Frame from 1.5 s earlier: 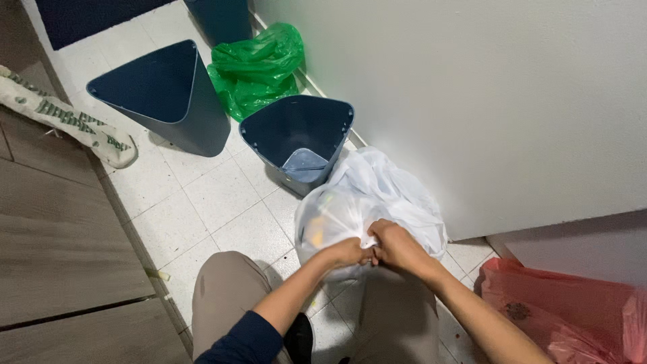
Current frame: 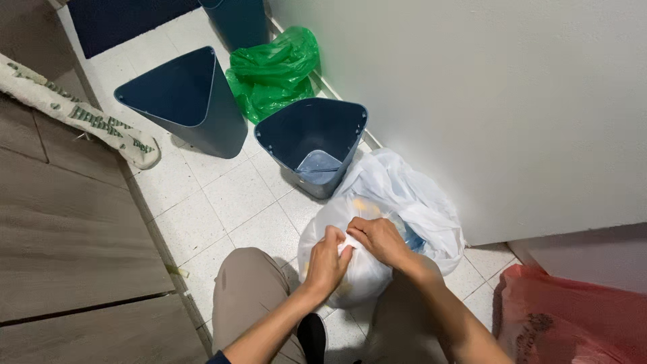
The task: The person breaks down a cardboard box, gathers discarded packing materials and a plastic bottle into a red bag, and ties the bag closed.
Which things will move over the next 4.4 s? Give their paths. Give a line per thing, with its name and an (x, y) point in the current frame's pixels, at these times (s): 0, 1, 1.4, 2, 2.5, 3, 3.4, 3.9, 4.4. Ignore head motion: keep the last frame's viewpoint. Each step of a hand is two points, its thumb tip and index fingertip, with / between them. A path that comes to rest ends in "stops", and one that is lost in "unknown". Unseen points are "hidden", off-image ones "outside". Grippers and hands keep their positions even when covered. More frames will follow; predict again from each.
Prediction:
small white filled trash bag: (349, 253) (348, 238) (349, 238) (344, 239) (356, 227) (345, 254) (346, 238) (366, 236) (359, 238)
left hand: (349, 247)/(345, 241) (353, 234)/(352, 236) (353, 239)/(350, 236) (359, 233)/(353, 237) (354, 238)/(357, 235) (348, 244)/(351, 238) (334, 214)/(329, 217) (362, 226)/(368, 231) (362, 218)/(363, 213)
right hand: (350, 228)/(354, 233) (361, 236)/(360, 219) (360, 240)/(362, 236) (365, 236)/(367, 218) (374, 232)/(377, 241) (377, 231)/(392, 248) (383, 229)/(391, 246) (368, 228)/(368, 234) (370, 206)/(368, 219)

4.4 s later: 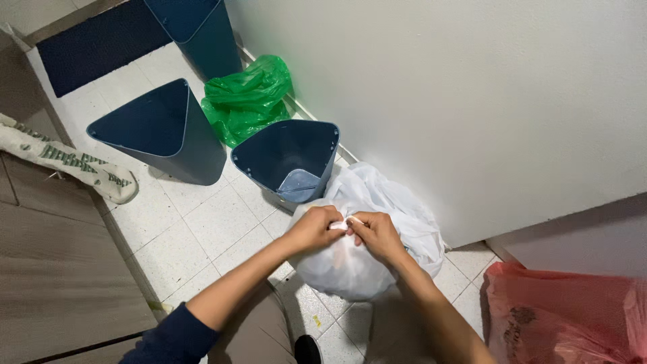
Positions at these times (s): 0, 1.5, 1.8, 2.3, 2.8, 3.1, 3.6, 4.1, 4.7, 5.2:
small white filled trash bag: (342, 253) (362, 239) (394, 223) outside outside (552, 275) (518, 231) stops
large white bag holding a plastic bottle: (392, 209) (392, 209) (392, 209) (392, 209) (392, 209) (431, 229) (397, 222) (407, 217) (431, 221) (420, 236)
left hand: (343, 232)/(344, 228) (351, 221)/(351, 231) (361, 199)/(360, 200) (451, 252)/(448, 210) (457, 277)/(460, 266) (408, 231)/(413, 228) (347, 195)/(354, 179) (352, 206)/(350, 185) (365, 179)/(363, 165) (362, 205)/(343, 186)
right hand: (348, 220)/(348, 233) (354, 236)/(359, 229) (379, 225)/(384, 233) (493, 293)/(481, 293) (435, 291)/(464, 274) (456, 262)/(477, 258) (415, 247)/(433, 232) (484, 214)/(474, 211) (495, 233)/(505, 228) (480, 264)/(485, 278)

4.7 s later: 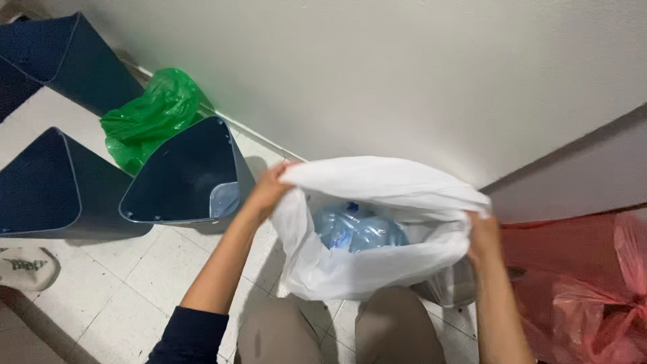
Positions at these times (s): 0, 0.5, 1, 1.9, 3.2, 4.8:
dark blue plastic bin: (190, 177) (190, 177) (190, 177) (190, 177) (140, 237) (255, 161)
dark blue plastic bin: (61, 190) (61, 190) (61, 190) (61, 190) (61, 190) (126, 182)
left hand: (303, 186)/(299, 169) (310, 213)/(287, 196) (285, 205)/(273, 173) (252, 239)/(254, 249) (119, 296)/(110, 291) (124, 225)/(123, 223)
right hand: (450, 207)/(458, 198) (443, 244)/(453, 252) (505, 237)/(515, 220) (446, 246)/(454, 229) outside/(342, 362) (275, 179)/(288, 176)

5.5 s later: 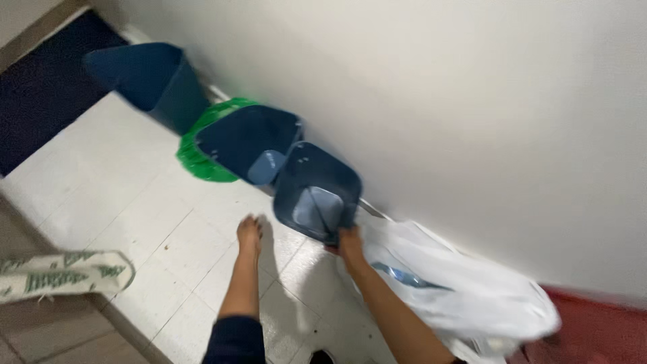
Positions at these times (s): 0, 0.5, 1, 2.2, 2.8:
large white bag holding a plastic bottle: (445, 288) (431, 282) (447, 287) outside outside
left hand: (253, 214)/(255, 212) (364, 320)/(364, 319) (443, 304)/(399, 317) unknown
right hand: (341, 228)/(343, 228) (517, 330)/(538, 313) outside/(523, 358) outside unknown

